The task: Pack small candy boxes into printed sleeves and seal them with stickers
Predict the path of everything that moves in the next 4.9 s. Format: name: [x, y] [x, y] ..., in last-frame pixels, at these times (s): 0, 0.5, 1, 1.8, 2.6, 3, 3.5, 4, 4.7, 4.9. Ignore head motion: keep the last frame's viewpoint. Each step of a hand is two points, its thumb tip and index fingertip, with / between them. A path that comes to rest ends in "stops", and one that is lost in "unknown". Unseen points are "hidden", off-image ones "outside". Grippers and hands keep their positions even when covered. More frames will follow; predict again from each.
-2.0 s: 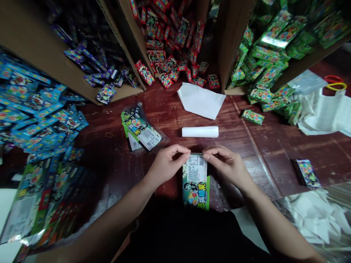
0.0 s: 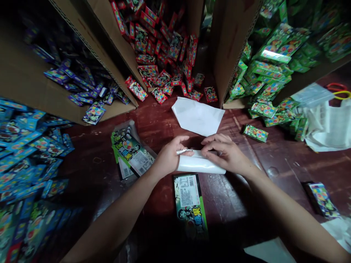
green printed candy sleeve: [190, 205] [190, 205] [190, 205] [195, 220] [180, 203] [202, 202] [197, 229] [198, 226] [204, 235] [204, 229]
curled white sticker sheet: [200, 162] [194, 158] [196, 164] [214, 179] stops
left hand: [192, 152]/[188, 139] [191, 157]/[187, 135] [191, 152]/[185, 132] [185, 193]/[187, 191] [162, 195]/[154, 182] [187, 233]/[180, 213] [183, 225]/[182, 204] [185, 208]/[189, 198] [199, 228]/[199, 214] [199, 216]/[198, 213]
right hand: [206, 153]/[203, 154] [200, 154]/[201, 125] [199, 151]/[197, 127] [203, 198]/[194, 161] [224, 211]/[247, 180] [222, 202]/[256, 172] [208, 218]/[213, 181] [210, 217]/[233, 181] [229, 225]/[228, 183] [236, 230]/[231, 211]

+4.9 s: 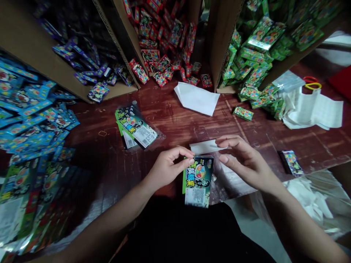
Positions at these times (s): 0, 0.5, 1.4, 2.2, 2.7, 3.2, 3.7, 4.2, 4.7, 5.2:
green printed candy sleeve: [197, 181] [195, 185] outside [80, 243] [94, 236] [99, 209] [113, 197] [115, 189] [94, 206] hidden
stack of filled candy sleeves: [38, 205] [38, 205] [38, 205] [97, 248] [115, 246] [119, 223] [126, 214] [126, 208] [114, 218] outside
left hand: [193, 161]/[192, 161] [195, 162]/[196, 161] outside outside/[72, 250] [71, 256]/[103, 244] outside [113, 248]/[90, 208] [115, 244]/[85, 210] [117, 241]/[86, 203] outside/[16, 251]
right hand: [220, 161]/[217, 149] [203, 163]/[203, 155] [13, 176]/[17, 171] [108, 212]/[96, 192] [111, 225]/[78, 244] [111, 199]/[105, 199] [159, 177]/[144, 161] [156, 214]/[133, 219] [132, 239]/[98, 201] unknown

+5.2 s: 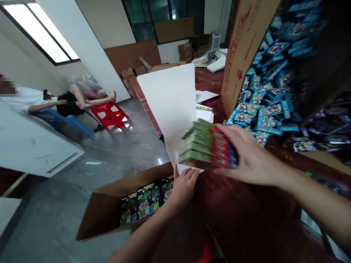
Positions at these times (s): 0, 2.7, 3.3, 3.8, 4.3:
stack of filled candy sleeves: [210, 146] [189, 151] stops
green printed candy sleeve: hidden outside [324, 247] [292, 223] [292, 223]
small blue candy box: hidden hidden hidden [264, 128] [307, 163]
small purple candy box: [310, 141] [310, 141] [310, 141] [312, 137] outside
right hand: [216, 172]/[216, 129] outside unknown

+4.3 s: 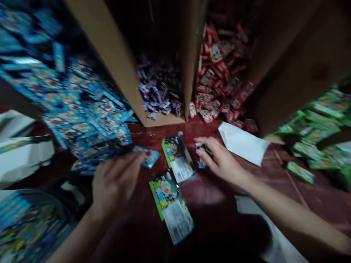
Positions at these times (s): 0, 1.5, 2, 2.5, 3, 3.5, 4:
small blue candy box: [146, 156] [242, 213] [232, 204] [232, 204] [232, 204] [232, 204] [227, 208]
small purple candy box: [203, 155] [256, 215] [252, 209] [252, 209] [250, 211] [247, 213] [245, 215]
small red candy box: [206, 115] [206, 115] [206, 115] [210, 116] [291, 231] [281, 225] [286, 229]
small green candy box: [300, 172] [300, 172] [303, 167] [300, 202] [295, 247] [298, 232] hidden
left hand: [140, 168]/[148, 156] [243, 231]/[251, 190] [225, 148]/[227, 134] [222, 120]/[215, 113] [307, 235]/[298, 217] [303, 244]/[279, 205] [250, 233]/[237, 202]
right hand: [201, 154]/[195, 142] [254, 235]/[253, 191] [316, 175]/[322, 154] unknown

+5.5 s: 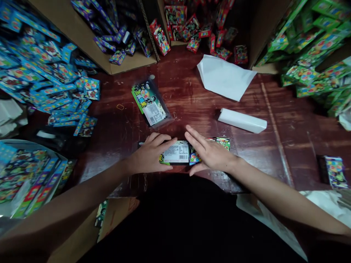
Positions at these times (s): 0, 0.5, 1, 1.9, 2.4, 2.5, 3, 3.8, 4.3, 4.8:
green printed candy sleeve: [167, 153] [169, 151] [174, 153] [178, 152] [179, 151] [180, 150] [193, 141] [191, 151] [193, 154] [194, 152]
small green candy box: [223, 144] [220, 150] [218, 155] [214, 154] [219, 148] [219, 149] [216, 131] hidden hidden hidden
left hand: [171, 166]/[178, 141] [174, 166]/[178, 139] [180, 167]/[186, 140] [182, 165]/[191, 140] [183, 165]/[190, 138] [185, 165]/[190, 136] [201, 157]/[192, 124] [184, 130]/[185, 128] [194, 128]/[194, 128] [192, 129]/[193, 130]
right hand: [192, 177]/[188, 132] [199, 177]/[195, 135] [211, 178]/[206, 139] [207, 173]/[204, 141] [220, 164]/[218, 136] [219, 165]/[220, 134] [212, 155]/[218, 124] [205, 135]/[206, 128] [207, 129]/[207, 129] [218, 130]/[212, 126]

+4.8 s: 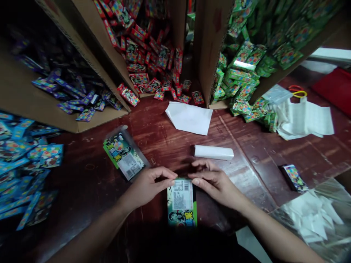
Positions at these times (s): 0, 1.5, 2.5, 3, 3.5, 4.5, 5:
curled white sticker sheet: [214, 153] [211, 169] [221, 182] [323, 196] hidden hidden hidden
green printed candy sleeve: [182, 202] [182, 206] [182, 206] [183, 207] [184, 207] [186, 212] [185, 176]
left hand: [174, 181]/[176, 179] [197, 155]/[194, 154] [208, 163]/[203, 151] unknown
right hand: [197, 179]/[191, 173] [210, 154]/[207, 152] [225, 162]/[229, 134] outside [263, 177]/[273, 137] [183, 189]/[179, 165] [210, 180]/[230, 155]

